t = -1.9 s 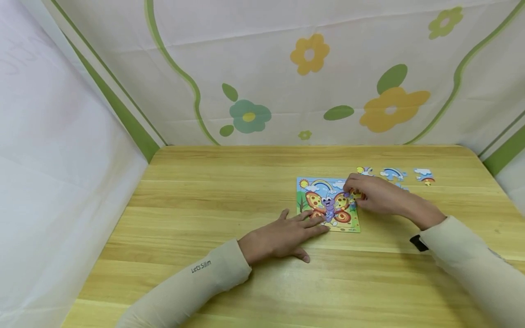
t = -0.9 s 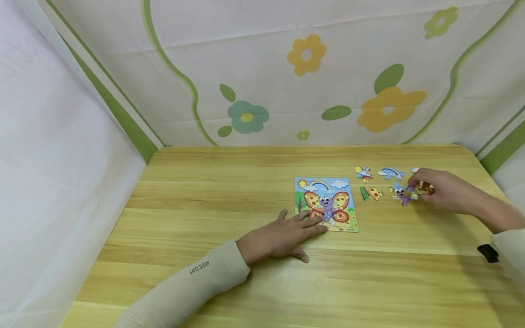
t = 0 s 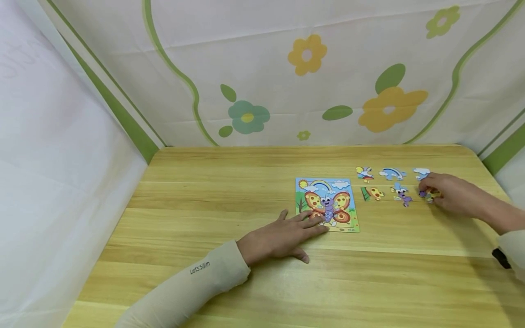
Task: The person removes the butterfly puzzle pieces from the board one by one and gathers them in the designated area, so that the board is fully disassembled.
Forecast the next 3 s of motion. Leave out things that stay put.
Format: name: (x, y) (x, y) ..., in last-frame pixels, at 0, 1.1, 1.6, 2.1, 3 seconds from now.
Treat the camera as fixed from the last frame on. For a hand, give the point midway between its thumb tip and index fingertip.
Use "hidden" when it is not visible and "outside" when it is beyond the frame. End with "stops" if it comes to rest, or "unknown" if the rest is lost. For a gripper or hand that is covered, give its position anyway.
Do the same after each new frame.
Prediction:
right hand: (431, 198) (435, 196) (435, 196) (435, 197) (401, 186)

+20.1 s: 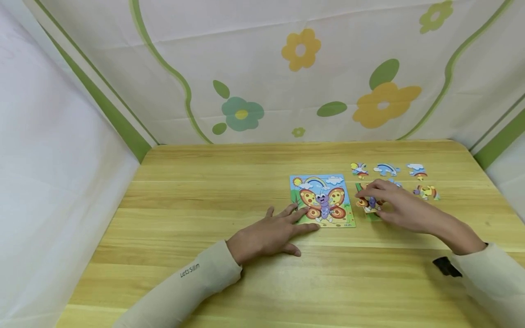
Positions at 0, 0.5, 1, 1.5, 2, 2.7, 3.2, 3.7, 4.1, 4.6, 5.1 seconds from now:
purple butterfly lower body puzzle piece: (372, 204) (398, 209) (407, 213) (407, 213) (408, 213) stops
right hand: (370, 206) (397, 212) (406, 216) (406, 215) (406, 215) (407, 214) (407, 214) (405, 213) (393, 207) (370, 204) (347, 208)

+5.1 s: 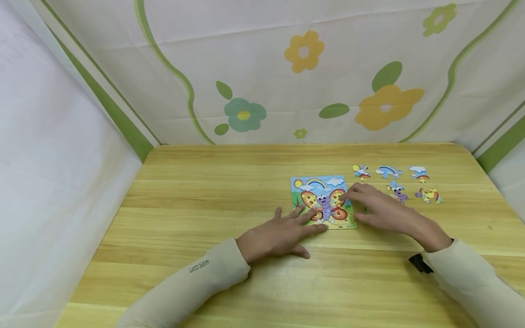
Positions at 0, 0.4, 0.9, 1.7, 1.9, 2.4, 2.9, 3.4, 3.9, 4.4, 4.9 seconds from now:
orange lower wing corner puzzle piece: (345, 216) (345, 216) (344, 216) (343, 215) (343, 215) (343, 215) (343, 215) (342, 214) (343, 213) (366, 208) (407, 210)
right hand: (348, 209) (339, 216) (337, 219) (335, 220) (335, 222) (338, 222) (337, 222) (335, 222) (336, 217) (360, 211) (403, 213)

